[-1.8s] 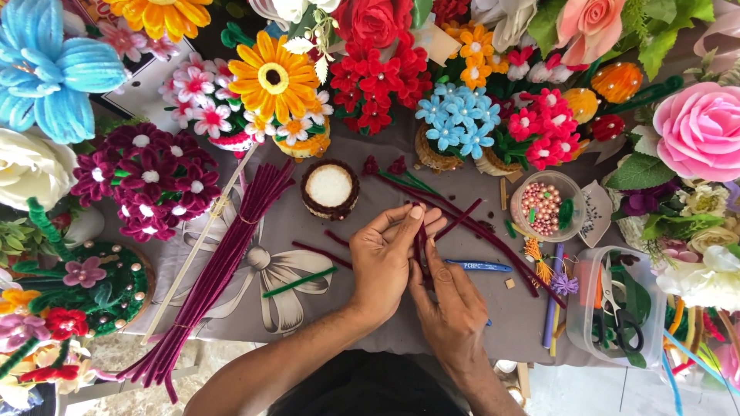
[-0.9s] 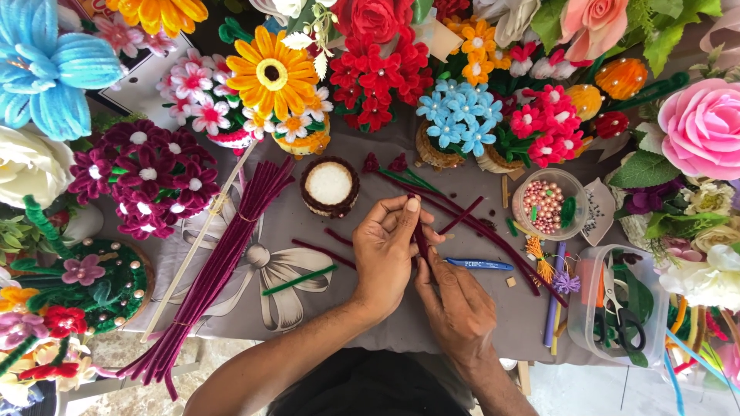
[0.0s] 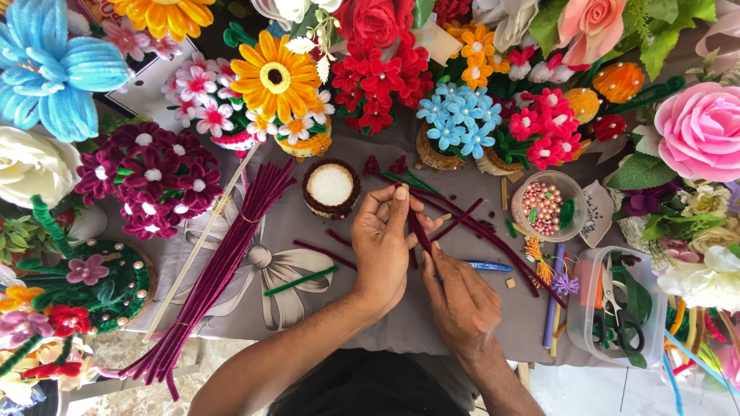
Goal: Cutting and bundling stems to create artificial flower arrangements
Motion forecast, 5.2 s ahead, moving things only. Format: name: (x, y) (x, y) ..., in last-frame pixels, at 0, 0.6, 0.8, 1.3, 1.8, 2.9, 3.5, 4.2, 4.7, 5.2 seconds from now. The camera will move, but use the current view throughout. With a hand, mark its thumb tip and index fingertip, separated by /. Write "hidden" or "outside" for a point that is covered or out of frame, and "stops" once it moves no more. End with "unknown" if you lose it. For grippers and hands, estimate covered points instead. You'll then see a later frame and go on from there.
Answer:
blue-handled wire cutters: (481, 266) (481, 266) (481, 266) (481, 266) (481, 266) (481, 266) (481, 266) (468, 274) (437, 276) (438, 273)
small bunch of maroon pipe cleaner pieces: (417, 226) (417, 228) (423, 233) (428, 237) (427, 236) (425, 255) (406, 273) (387, 237) (394, 242) (392, 244)
left hand: (401, 193)/(407, 198) (403, 197)/(410, 197) (408, 202)/(414, 203) (417, 211)/(420, 215) (415, 212)/(419, 212) (412, 240)/(404, 213) (424, 279)/(421, 292) (402, 237)/(415, 232) (414, 239)/(422, 233) (410, 242)/(417, 232)
right hand: (424, 256)/(434, 248) (421, 260)/(430, 256) (419, 261)/(439, 240) (424, 245)/(435, 236) (423, 248)/(433, 233) (443, 273)/(437, 265) (448, 284)/(443, 258) (472, 309)/(480, 257) (460, 284)/(420, 270) (458, 279)/(419, 275)

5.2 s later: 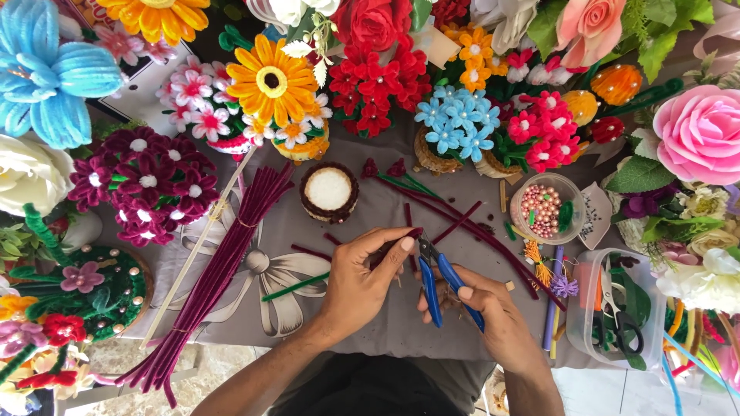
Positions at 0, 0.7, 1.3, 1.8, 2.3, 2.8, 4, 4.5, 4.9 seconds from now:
blue-handled wire cutters: (437, 275) (430, 280) (429, 280) (432, 289) (451, 288) (444, 288) stops
small bunch of maroon pipe cleaner pieces: (391, 246) (384, 264) (382, 263) (378, 261) (363, 251) (359, 250) (314, 254) stops
short maroon pipe cleaner piece: (408, 222) (408, 222) (408, 222) (408, 222) (408, 222) (408, 222) (406, 215) (358, 227) (357, 226)
short maroon pipe cleaner piece: (456, 223) (456, 223) (456, 223) (456, 223) (456, 223) (456, 223) (448, 203) (443, 216) (437, 231)
long maroon pipe cleaner: (475, 230) (475, 230) (475, 230) (475, 230) (475, 230) (475, 230) (475, 230) (452, 212) (437, 244)
left hand: (409, 244)/(416, 233) (404, 240)/(415, 249) (402, 243)/(412, 250) (403, 255)/(413, 261) (360, 254)/(359, 241) (349, 272)/(355, 244) (413, 239)/(403, 242) (363, 245)/(356, 246) (404, 217)/(416, 191)
right hand: (458, 281)/(418, 277) (452, 287)/(416, 289) (453, 287)/(415, 289) (456, 292)/(420, 315) (453, 317)/(468, 269) (471, 262)/(460, 234) (446, 217)/(453, 220) (461, 221)/(458, 218) (455, 255)/(455, 248)

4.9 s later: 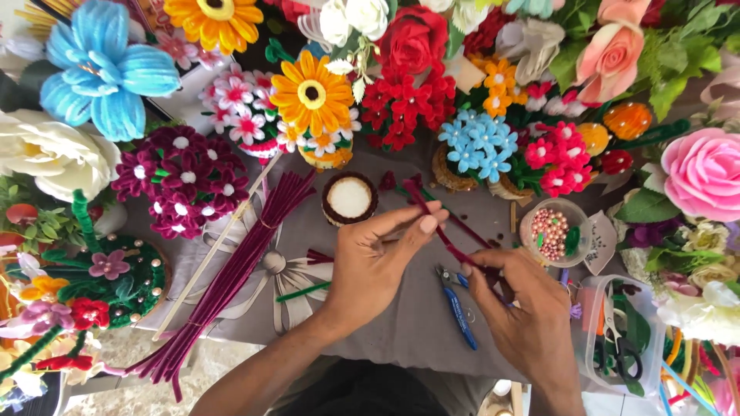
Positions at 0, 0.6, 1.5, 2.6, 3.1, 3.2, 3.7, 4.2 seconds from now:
short maroon pipe cleaner piece: (453, 246) (445, 269) (439, 258) (457, 252) (463, 255) (464, 253) (470, 247) (470, 251)
long maroon pipe cleaner: (460, 257) (394, 311) (400, 312) (431, 294) (414, 315) (406, 318) (407, 312) (423, 296)
left hand: (431, 229)/(440, 206) (435, 253)/(446, 252) (446, 253)/(451, 253) (450, 271)/(459, 263) (447, 269)/(460, 275) (443, 272)/(454, 279) (441, 277)/(448, 282) (452, 279)/(458, 278)
right hand: (470, 269)/(471, 263) (443, 273)/(450, 256) (445, 269)/(454, 249) (457, 262)/(453, 256) (471, 245)/(465, 246) (474, 242)/(468, 242) (481, 233)/(478, 231) (480, 239)/(475, 240)

